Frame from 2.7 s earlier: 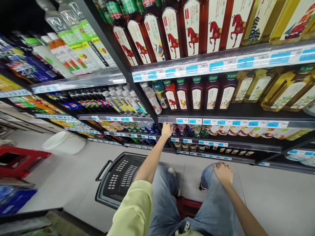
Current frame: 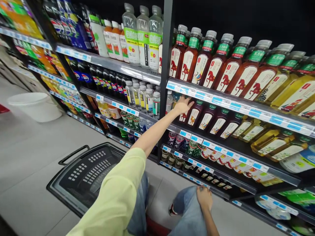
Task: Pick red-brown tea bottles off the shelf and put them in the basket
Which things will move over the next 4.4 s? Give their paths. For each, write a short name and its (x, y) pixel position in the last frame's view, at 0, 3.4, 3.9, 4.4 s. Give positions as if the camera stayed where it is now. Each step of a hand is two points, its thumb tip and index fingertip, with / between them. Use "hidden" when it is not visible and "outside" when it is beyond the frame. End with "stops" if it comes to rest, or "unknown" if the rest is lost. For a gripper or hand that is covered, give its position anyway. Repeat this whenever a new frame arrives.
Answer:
red-brown tea bottle with horse label: (190, 60) hidden (126, 214) (142, 233)

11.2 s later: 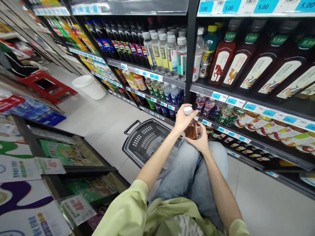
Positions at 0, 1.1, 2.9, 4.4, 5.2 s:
red-brown tea bottle with horse label: (190, 126) (171, 140) (170, 153) hidden hidden
red-brown tea bottle with bird label: hidden hidden outside outside (216, 95)
left hand: (198, 112)/(192, 107) (171, 131)/(167, 133) (169, 152)/(171, 153) unknown
right hand: (185, 138)/(196, 122) (191, 136)/(191, 133) (186, 132)/(183, 131) outside unknown

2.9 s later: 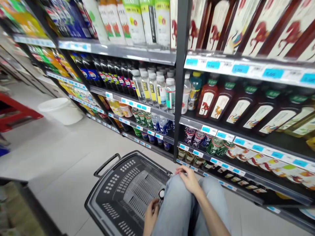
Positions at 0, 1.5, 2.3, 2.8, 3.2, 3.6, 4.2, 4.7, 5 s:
red-brown tea bottle with bird label: (239, 23) (235, 28) (209, 130) (198, 174) (200, 171) (198, 172) (200, 173) (202, 179) (203, 182)
right hand: (180, 173)/(176, 171) (221, 26)/outside unknown

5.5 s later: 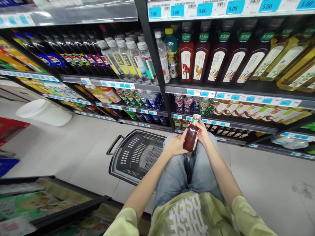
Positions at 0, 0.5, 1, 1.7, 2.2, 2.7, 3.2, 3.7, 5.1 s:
red-brown tea bottle with bird label: (191, 134) (192, 135) (193, 134) (191, 133) (192, 132) (188, 127) (182, 128) (154, 146) (167, 175)
left hand: (188, 149)/(189, 128) (189, 152)/(194, 137) (188, 150)/(193, 134) (187, 148)/(189, 129) (191, 149)/(188, 130) (186, 132)/(183, 123) (183, 126)/(179, 122) (157, 143)/(154, 141) (170, 160)/(166, 157)
right hand: (194, 122)/(195, 121) (197, 119)/(191, 121) (195, 121)/(197, 122) (197, 119)/(196, 118) (197, 118)/(192, 118) (189, 124)/(193, 117) (181, 130)/(184, 119) (183, 133)/(181, 132) (176, 139)/(175, 135)

